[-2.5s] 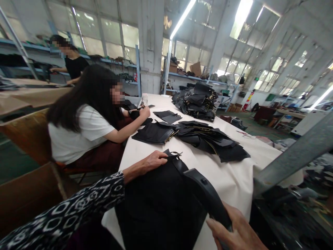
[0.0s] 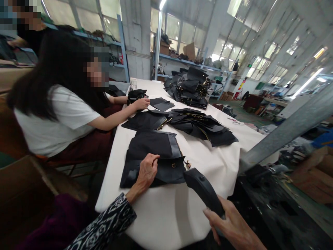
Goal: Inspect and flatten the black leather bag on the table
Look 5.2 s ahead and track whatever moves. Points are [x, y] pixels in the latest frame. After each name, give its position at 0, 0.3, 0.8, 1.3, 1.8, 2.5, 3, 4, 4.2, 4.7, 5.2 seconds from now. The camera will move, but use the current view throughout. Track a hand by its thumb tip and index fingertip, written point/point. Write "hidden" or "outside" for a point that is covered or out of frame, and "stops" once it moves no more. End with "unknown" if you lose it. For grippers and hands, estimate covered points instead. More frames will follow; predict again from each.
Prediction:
black handheld heat gun: [204, 190] [195, 190] [209, 176] [197, 181] [186, 168] [221, 174] [201, 182] [191, 175] [201, 174] [191, 173] [190, 176]
black leather bag with gold zipper: [155, 157] [153, 155] [152, 158] [151, 155] [150, 155] [147, 150] [151, 158] stops
left hand: [157, 158]/[161, 156] [159, 166]/[163, 157] [160, 172]/[164, 159] [167, 157]/[165, 160] [167, 156]/[165, 159] [169, 165]/[170, 166] [168, 177]/[170, 173] [171, 178]/[170, 182] stops
right hand: [203, 208]/[208, 214] [193, 208]/[198, 208] [205, 190]/[212, 199] [196, 196]/[202, 204] [184, 175]/[189, 182] [218, 190]/[226, 206] [199, 199]/[204, 203] [187, 186]/[193, 191] [198, 188]/[204, 194] [188, 183]/[194, 189] [187, 189]/[193, 192]

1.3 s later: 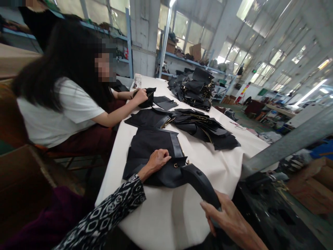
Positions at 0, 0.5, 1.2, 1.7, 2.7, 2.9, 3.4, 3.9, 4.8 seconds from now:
black handheld heat gun: [202, 184] [191, 170] [228, 180] [206, 186] [195, 178] [206, 178] [195, 176] [194, 178] hidden
black leather bag with gold zipper: [155, 154] [153, 154] [152, 149] [154, 157] [153, 156] [154, 155] [153, 155] [153, 155] [156, 165]
left hand: [170, 157]/[168, 160] [170, 156]/[168, 159] [173, 165]/[174, 167] [170, 177]/[173, 174] [174, 179]/[172, 183] [173, 179]/[172, 183] [173, 179]/[172, 183] [174, 179]/[173, 183] [163, 137]/[165, 137]
right hand: [201, 200]/[207, 208] [188, 178]/[193, 185] [225, 195]/[232, 212] [204, 203]/[208, 208] [192, 189]/[197, 195] [203, 192]/[208, 199] [192, 186]/[198, 192] [191, 192]/[197, 196] unknown

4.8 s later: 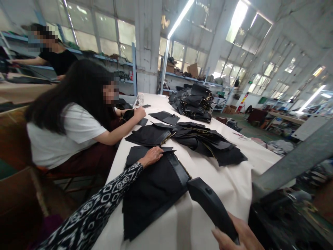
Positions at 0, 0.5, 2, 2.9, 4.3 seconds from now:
black handheld heat gun: hidden hidden [215, 226] [244, 226] [199, 180]
black leather bag with gold zipper: [155, 187] [155, 233] outside hidden [147, 178]
left hand: [162, 154]/[164, 154] [155, 178]/[162, 172] [158, 218]/[174, 199] unknown

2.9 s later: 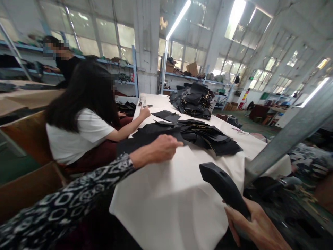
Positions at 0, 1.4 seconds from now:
black handheld heat gun: [225, 186] [196, 162]
right hand: [222, 203]/[232, 221] [192, 168]/[197, 174]

